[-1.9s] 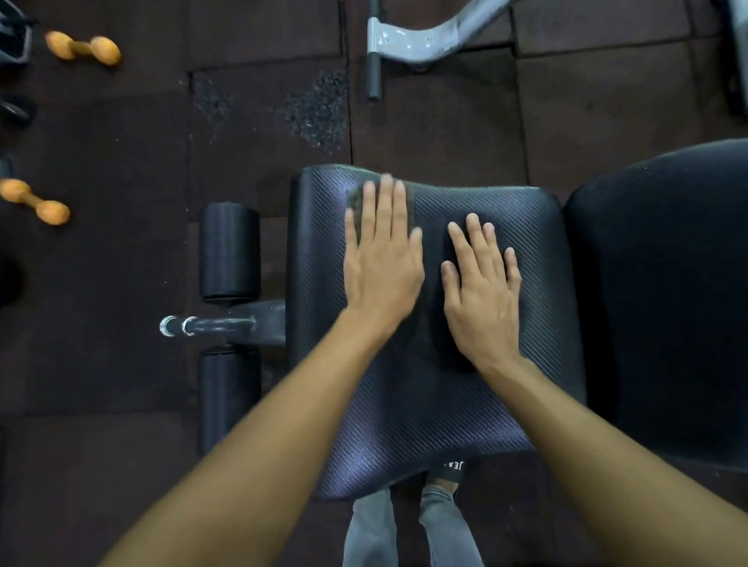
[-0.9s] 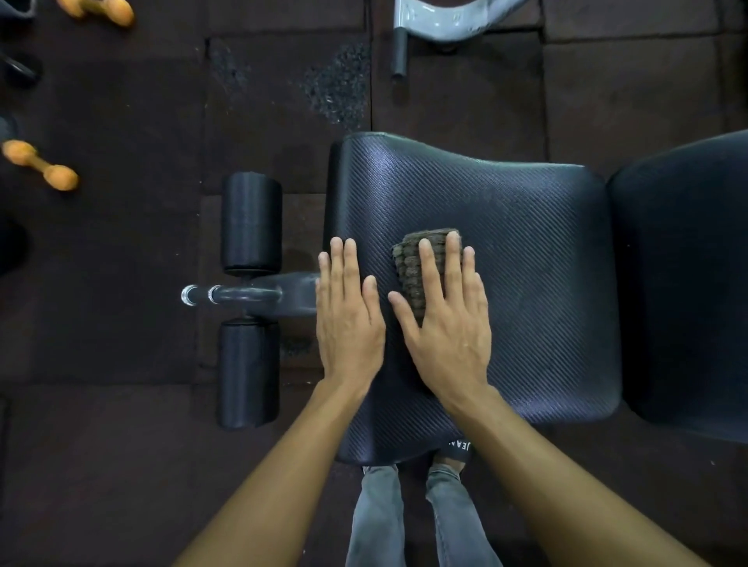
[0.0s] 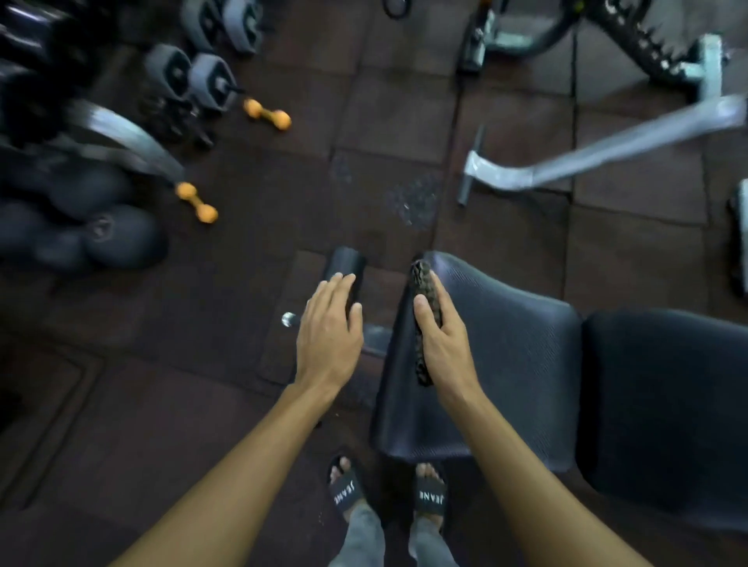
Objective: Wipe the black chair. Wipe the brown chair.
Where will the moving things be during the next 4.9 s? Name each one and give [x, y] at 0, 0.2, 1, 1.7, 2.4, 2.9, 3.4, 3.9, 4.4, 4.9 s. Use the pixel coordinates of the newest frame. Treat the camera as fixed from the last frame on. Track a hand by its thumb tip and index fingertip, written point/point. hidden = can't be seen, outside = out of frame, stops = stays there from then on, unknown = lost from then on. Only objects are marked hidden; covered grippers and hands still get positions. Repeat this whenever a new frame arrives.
dark folded rag: [423, 318] [283, 280] outside outside outside outside outside outside outside outside
left hand: [354, 303]/[348, 273] [199, 268]/[189, 229] outside outside outside outside outside outside outside outside
right hand: [417, 296]/[424, 270] [262, 254]/[280, 221] outside outside outside outside outside outside outside outside

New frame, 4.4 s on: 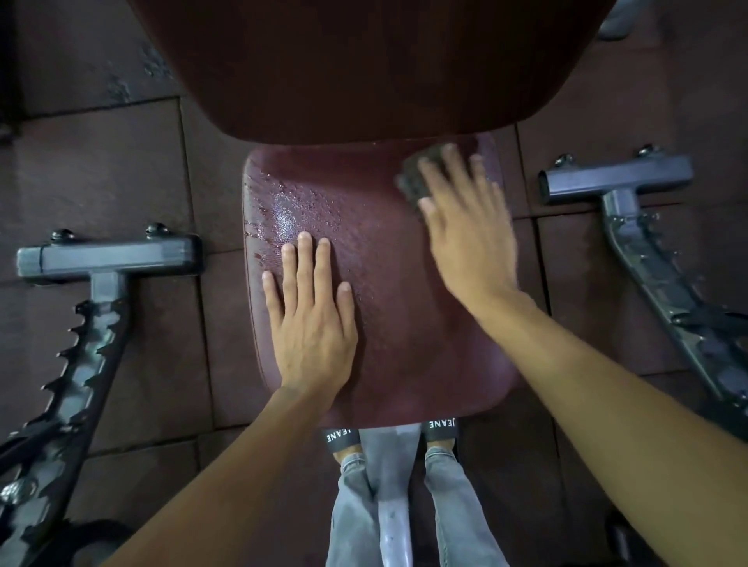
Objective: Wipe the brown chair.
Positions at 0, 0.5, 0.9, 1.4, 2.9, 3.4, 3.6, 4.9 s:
dark folded rag: [442, 196] [440, 184] [405, 188] [369, 210] [265, 321] [384, 337] [330, 264] [376, 304]
left hand: [338, 284]/[315, 243] [338, 286]/[315, 243] [338, 287]/[315, 245] [331, 277]/[313, 240] [290, 313]/[243, 290] [425, 357]/[407, 309] [369, 278]/[349, 229] [301, 325]/[275, 288]
right hand: [431, 201]/[432, 162] [432, 181]/[437, 142] [396, 191]/[397, 150] [378, 182]/[385, 154] [452, 227]/[465, 188] [454, 226]/[466, 188] [452, 227]/[464, 187] [359, 322]/[356, 279]

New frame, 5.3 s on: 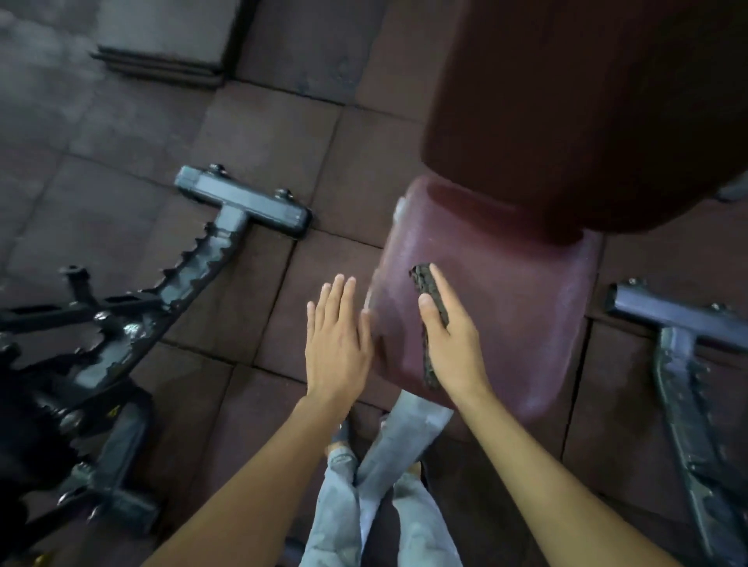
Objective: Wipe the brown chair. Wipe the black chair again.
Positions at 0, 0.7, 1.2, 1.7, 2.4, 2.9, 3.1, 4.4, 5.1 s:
dark folded rag: [429, 321] outside outside outside outside outside outside outside outside
left hand: [362, 308]/[348, 280] outside outside outside outside outside outside outside outside
right hand: [424, 297]/[431, 266] outside outside outside outside outside outside outside outside

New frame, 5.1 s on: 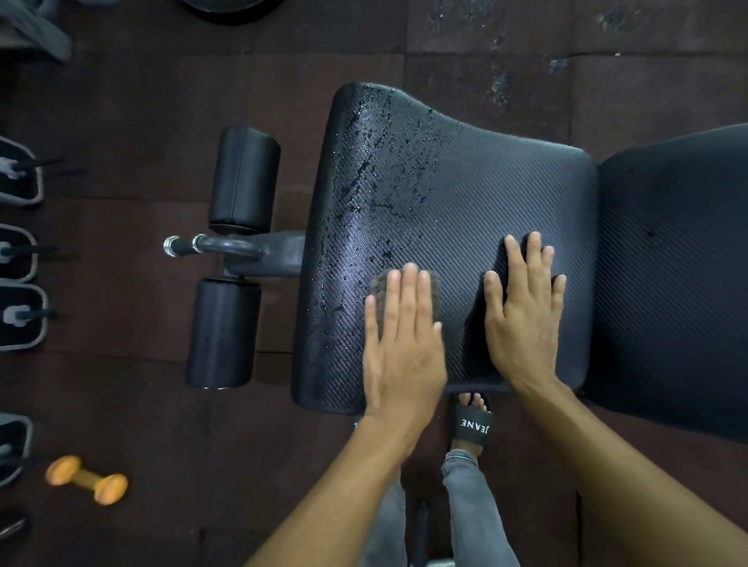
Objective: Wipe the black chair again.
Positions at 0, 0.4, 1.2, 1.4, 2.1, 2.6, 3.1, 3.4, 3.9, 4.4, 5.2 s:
dark folded rag: [403, 318] [384, 293] [324, 315] [329, 256] [380, 103] [370, 110] [367, 191] [430, 250] [433, 263] [436, 266] outside
left hand: [429, 324]/[409, 277] [423, 291]/[388, 249] [315, 290]/[281, 282] [320, 224]/[293, 220] [420, 89]/[394, 51] [396, 101]/[375, 64] [395, 185]/[367, 143] [468, 257]/[445, 209] [378, 261]/[363, 220] [377, 262]/[363, 221] outside
right hand: [494, 274]/[514, 239] [493, 275]/[518, 238] [495, 273]/[516, 239] [501, 244]/[515, 216] [495, 212]/[516, 179] [495, 213]/[515, 179] [496, 210]/[515, 178] [502, 208]/[509, 178] [398, 271]/[435, 227] [416, 268]/[439, 230] outside

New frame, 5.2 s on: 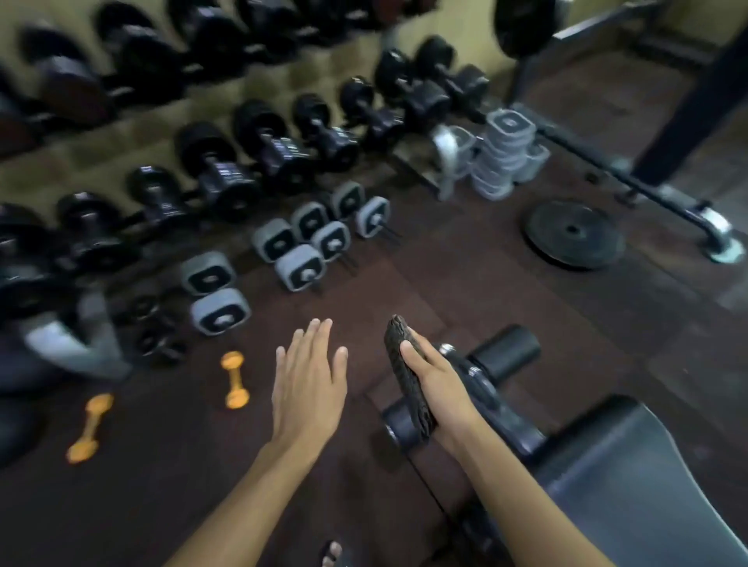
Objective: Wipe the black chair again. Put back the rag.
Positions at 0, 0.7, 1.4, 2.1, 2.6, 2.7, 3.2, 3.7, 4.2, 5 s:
dark folded rag: [407, 376] outside outside hidden hidden hidden hidden hidden hidden hidden
left hand: [340, 348]/[325, 319] outside unknown
right hand: [401, 349]/[396, 327] outside outside unknown

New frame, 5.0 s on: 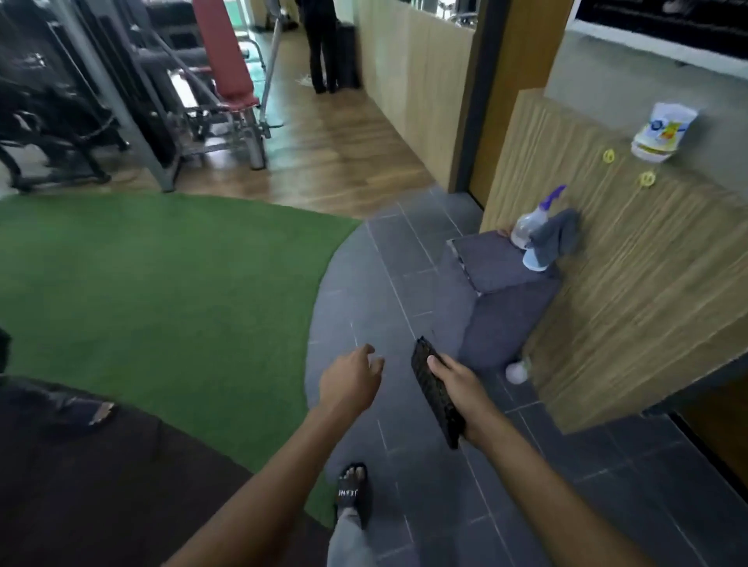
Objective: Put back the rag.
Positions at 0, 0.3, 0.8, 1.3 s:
dark folded rag: [436, 392] [426, 297] [486, 266] [504, 267]
left hand: [378, 353]/[370, 346] [391, 261]/[388, 264] [467, 240]/[472, 239] [487, 256]/[495, 250]
right hand: [424, 357]/[418, 353] [427, 271]/[426, 272] [499, 252]/[505, 257] [498, 262]/[517, 264]

